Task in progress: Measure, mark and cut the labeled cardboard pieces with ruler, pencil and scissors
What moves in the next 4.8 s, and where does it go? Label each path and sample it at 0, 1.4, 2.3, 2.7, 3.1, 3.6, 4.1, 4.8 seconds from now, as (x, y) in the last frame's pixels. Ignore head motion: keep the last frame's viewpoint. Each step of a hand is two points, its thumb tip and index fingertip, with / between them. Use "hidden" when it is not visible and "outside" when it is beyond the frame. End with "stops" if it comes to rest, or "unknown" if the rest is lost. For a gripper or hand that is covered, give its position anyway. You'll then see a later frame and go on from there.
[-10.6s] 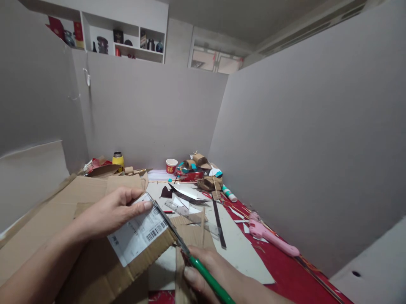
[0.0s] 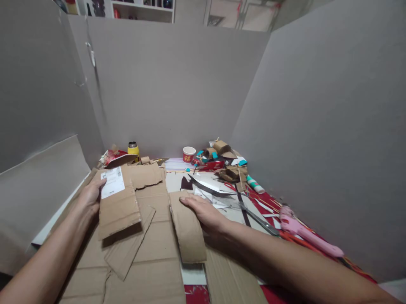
cardboard piece with white shipping label: (119, 203) (169, 228) (170, 238) (175, 217) (170, 209) (167, 223) (164, 231) (163, 228)
small curved cardboard strip: (187, 228) (139, 192) (139, 192) (139, 192) (139, 192) (139, 192) hidden hidden
left hand: (103, 174)/(105, 175) (167, 218)/(176, 212) (168, 221)/(177, 217) (168, 216)/(177, 214) (165, 210)/(173, 204) (160, 205)/(167, 205) (156, 199)/(161, 200) (158, 203)/(158, 195)
right hand: (178, 198)/(174, 201) (189, 210)/(185, 217) (188, 209)/(180, 209) (185, 217)/(176, 215) (182, 230)/(173, 226) (184, 251)/(170, 250) (180, 254)/(181, 261) (176, 251)/(184, 257)

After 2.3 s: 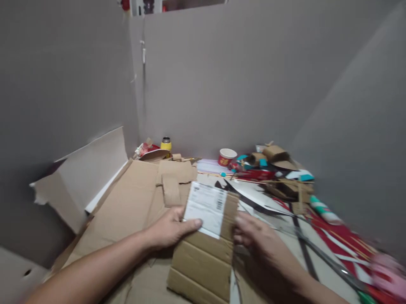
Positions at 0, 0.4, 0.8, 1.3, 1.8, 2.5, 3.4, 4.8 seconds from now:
cardboard piece with white shipping label: (204, 241) (211, 221) (205, 211) (201, 224) (197, 232) (195, 228) (184, 229) (183, 229)
red pencil: hidden hidden hidden (227, 209) (227, 209) (227, 209) (227, 209) (211, 207)
left hand: (206, 224)/(213, 221) (204, 218)/(213, 218) (201, 211)/(209, 206) (195, 204)/(202, 206) (191, 196)/(194, 198) (194, 201)/(191, 192) (196, 202)/(182, 190) (186, 202)/(182, 190)
right hand: (230, 216)/(216, 213) (225, 224)/(211, 219) (221, 237)/(206, 229) (224, 261)/(203, 253) (217, 262)/(213, 268) (210, 257)/(216, 266) (319, 238)/(316, 237) (227, 216)/(218, 216)

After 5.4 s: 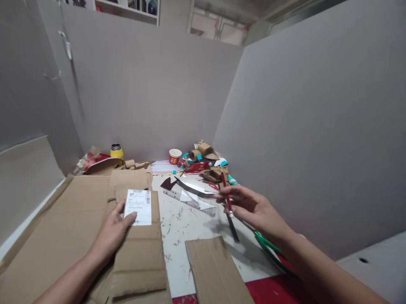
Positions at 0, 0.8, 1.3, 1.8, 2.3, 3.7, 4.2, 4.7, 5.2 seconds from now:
cardboard piece with white shipping label: (140, 243) (136, 242) (137, 243) (137, 240) (137, 241) (138, 241) (125, 214) (100, 221) (166, 234)
red pencil: (226, 194) (261, 188) (239, 198) (217, 193) hidden (202, 213) (211, 207) (185, 221) (283, 234)
clear plastic ruler: (188, 203) (188, 203) (188, 203) (188, 203) (188, 203) (186, 200) (190, 200) (170, 215) (238, 193)
large white blade-shaped cutout: (197, 186) (197, 186) (197, 186) (196, 185) (219, 177) (240, 196) stops
left hand: (140, 211)/(136, 199) (140, 210)/(135, 199) (141, 210)/(137, 200) (142, 210)/(135, 199) (144, 211)/(136, 200) (143, 211)/(138, 199) (119, 198)/(116, 190) (84, 201)/(89, 200) (164, 208)/(162, 202)
right hand: (225, 205)/(220, 194) (241, 185)/(248, 196) (231, 198)/(239, 208) (214, 198)/(209, 192) (233, 189)/(234, 189) (212, 216)/(205, 213) (195, 210)/(200, 217) (168, 218)/(171, 223) (241, 213)/(246, 212)

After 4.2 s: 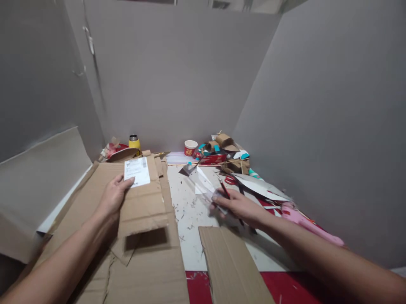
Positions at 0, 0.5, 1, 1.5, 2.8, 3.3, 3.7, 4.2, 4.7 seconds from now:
cardboard piece with white shipping label: (142, 197) (121, 201) (179, 218) (182, 219) (182, 219) (182, 219) (187, 226) (196, 232) (208, 241)
red pencil: (226, 193) (197, 200) (291, 216) (281, 219) hidden (289, 222) (286, 222) (283, 221) (280, 220)
clear plastic ruler: (204, 186) (184, 196) (251, 177) (252, 187) hidden (251, 190) (249, 190) (246, 190) (238, 182)
plain rectangular cardboard piece: (232, 266) (232, 266) (232, 266) (235, 282) (204, 187) (102, 181) (104, 190) stops
left hand: (137, 180)/(135, 174) (110, 181)/(113, 180) (179, 193)/(177, 188) (245, 275)/(231, 235) (182, 173)/(178, 171) (104, 166)/(96, 158) (185, 197)/(181, 190) (187, 201)/(182, 196) (219, 250)/(210, 214)
right hand: (209, 196)/(214, 204) (182, 202)/(185, 206) (260, 201)/(265, 201) (257, 203)/(256, 200) unknown

